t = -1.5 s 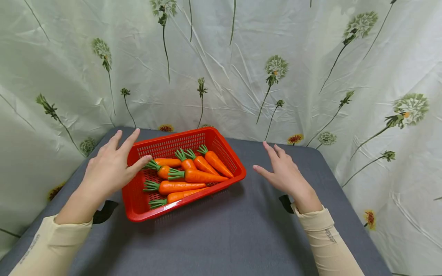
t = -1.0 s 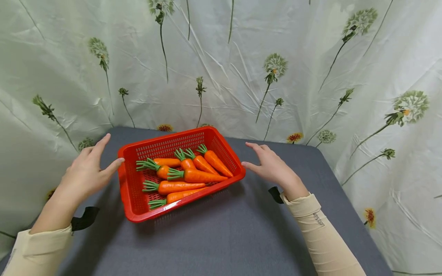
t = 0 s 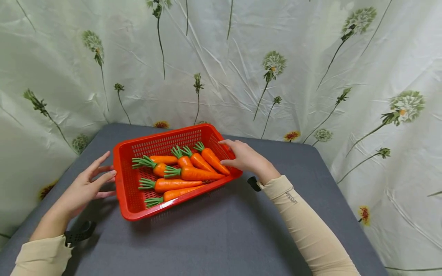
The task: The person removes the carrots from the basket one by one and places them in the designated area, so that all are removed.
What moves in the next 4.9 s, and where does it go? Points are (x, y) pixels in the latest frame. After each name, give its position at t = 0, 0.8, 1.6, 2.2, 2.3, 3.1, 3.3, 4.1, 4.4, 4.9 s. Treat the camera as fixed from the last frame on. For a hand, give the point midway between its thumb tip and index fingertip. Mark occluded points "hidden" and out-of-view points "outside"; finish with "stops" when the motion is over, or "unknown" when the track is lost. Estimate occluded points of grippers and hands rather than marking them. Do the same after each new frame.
orange carrot with green top: (195, 174) (195, 174) (195, 174) (195, 174) (195, 174) (195, 174) (196, 171) (201, 153) (205, 148) (214, 139)
right hand: (218, 153) (204, 156) (188, 167) (184, 171) (185, 171) (185, 172) (185, 168) (187, 145) (195, 136) (210, 128)

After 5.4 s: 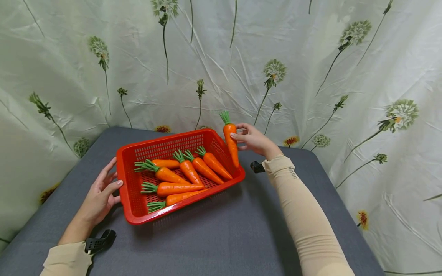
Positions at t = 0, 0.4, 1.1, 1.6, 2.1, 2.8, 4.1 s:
orange carrot with green top: (232, 142) (242, 143) (247, 157) (246, 166) stops
right hand: (230, 131) (242, 134) (247, 149) (245, 159) (243, 163) (244, 163) (247, 160)

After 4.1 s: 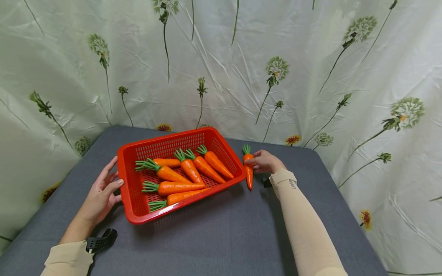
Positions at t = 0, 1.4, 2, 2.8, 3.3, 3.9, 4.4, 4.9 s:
orange carrot with green top: (249, 169) (244, 157) stops
right hand: (248, 159) (235, 135) (222, 137) (209, 145) (205, 151) (205, 156) (206, 160) (206, 160)

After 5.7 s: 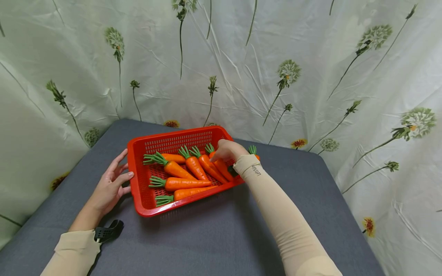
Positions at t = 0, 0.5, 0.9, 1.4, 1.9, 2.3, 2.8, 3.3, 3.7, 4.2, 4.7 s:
orange carrot with green top: (220, 165) (218, 165) (218, 165) (217, 161) (218, 156) (220, 151) (226, 146) (235, 144) (244, 145) (256, 147) (264, 151)
right hand: (213, 159) (209, 160) (211, 160) (211, 157) (212, 150) (216, 143) (223, 136) (234, 135) (243, 136) (255, 138) (264, 143)

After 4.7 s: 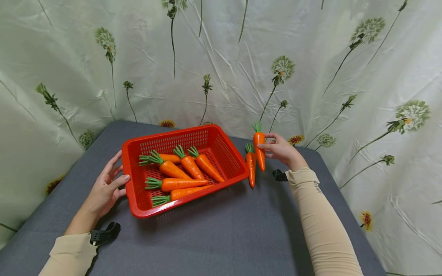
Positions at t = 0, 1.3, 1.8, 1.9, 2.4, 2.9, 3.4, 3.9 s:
orange carrot with green top: (260, 149) (265, 165) stops
right hand: (260, 141) (265, 158) stops

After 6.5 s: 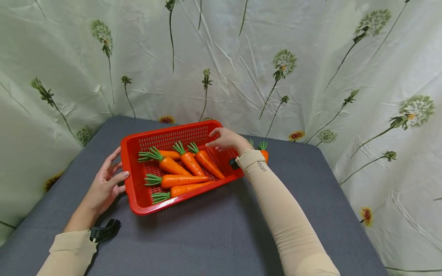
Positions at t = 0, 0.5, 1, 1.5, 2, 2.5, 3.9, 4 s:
orange carrot with green top: (208, 163) (208, 163) (207, 163) (208, 163) (208, 163) (208, 160) (210, 153) (211, 153)
right hand: (206, 142) (202, 152) (201, 156) (201, 157) (199, 158) (200, 156) (202, 146) (202, 145)

